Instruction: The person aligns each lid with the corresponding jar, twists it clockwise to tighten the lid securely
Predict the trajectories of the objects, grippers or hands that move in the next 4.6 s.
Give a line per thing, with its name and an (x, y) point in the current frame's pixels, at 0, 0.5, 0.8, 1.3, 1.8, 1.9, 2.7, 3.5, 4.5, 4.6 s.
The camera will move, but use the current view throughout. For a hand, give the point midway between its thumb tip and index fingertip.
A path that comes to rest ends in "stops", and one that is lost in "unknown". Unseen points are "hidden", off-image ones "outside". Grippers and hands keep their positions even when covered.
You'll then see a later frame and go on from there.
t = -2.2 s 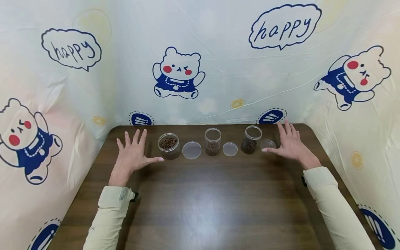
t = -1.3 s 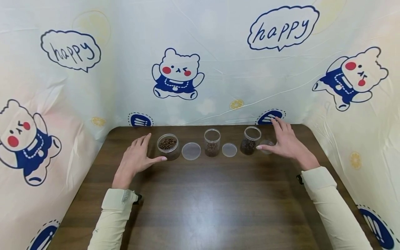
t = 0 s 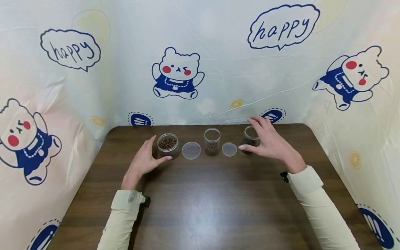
left hand: (156, 146) (157, 145) (158, 145) (159, 144) (160, 144) (160, 144) (162, 144) stops
right hand: (239, 133) (227, 137) (218, 141) (206, 147) (192, 150) (190, 149) (176, 151) stops

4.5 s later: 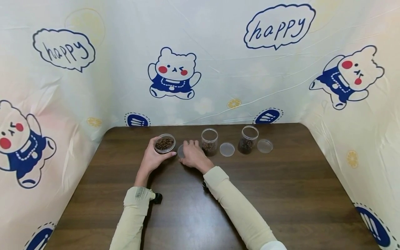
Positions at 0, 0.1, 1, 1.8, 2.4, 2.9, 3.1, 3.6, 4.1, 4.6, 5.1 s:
wide clear jar of coffee beans: (166, 147) (166, 146) (163, 149) (178, 156) (191, 160) (200, 165) (203, 166) (206, 169) stops
large clear plastic lid: (186, 151) (186, 150) (183, 155) (200, 165) (218, 167) (229, 168) (231, 169) (230, 171) (229, 173) stops
left hand: (161, 145) (161, 145) (159, 147) (174, 154) (188, 159) (197, 165) (200, 165) (203, 168) stops
right hand: (176, 151) (176, 152) (175, 156) (191, 166) (210, 167) (219, 168) (221, 169) (220, 170) (220, 172) (226, 174) (226, 176)

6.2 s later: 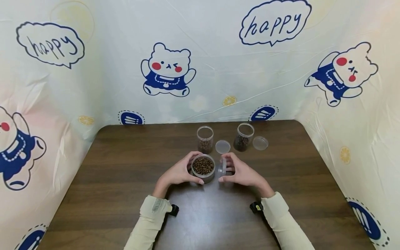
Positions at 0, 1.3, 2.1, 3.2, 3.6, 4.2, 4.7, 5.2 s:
large clear plastic lid: (223, 169) (211, 161) (206, 163) stops
right hand: (215, 168) (205, 161) (199, 162) stops

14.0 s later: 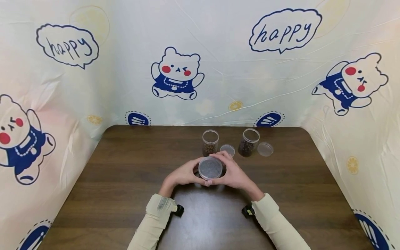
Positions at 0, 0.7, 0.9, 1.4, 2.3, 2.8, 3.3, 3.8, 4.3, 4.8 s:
wide clear jar of coffee beans: (210, 172) (210, 172) (210, 172) (209, 172) (208, 171) (208, 172) (208, 172) (207, 172) (199, 168) (187, 158)
large clear plastic lid: (211, 168) (211, 168) (211, 168) (210, 168) (208, 167) (208, 167) (209, 168) (208, 168) (199, 163) (186, 154)
left hand: (205, 173) (205, 172) (206, 173) (205, 172) (202, 171) (203, 172) (200, 170) (198, 170) (188, 166) (175, 157)
right hand: (202, 170) (202, 170) (201, 169) (202, 169) (200, 168) (205, 172) (207, 174) (205, 175) (196, 170) (185, 160)

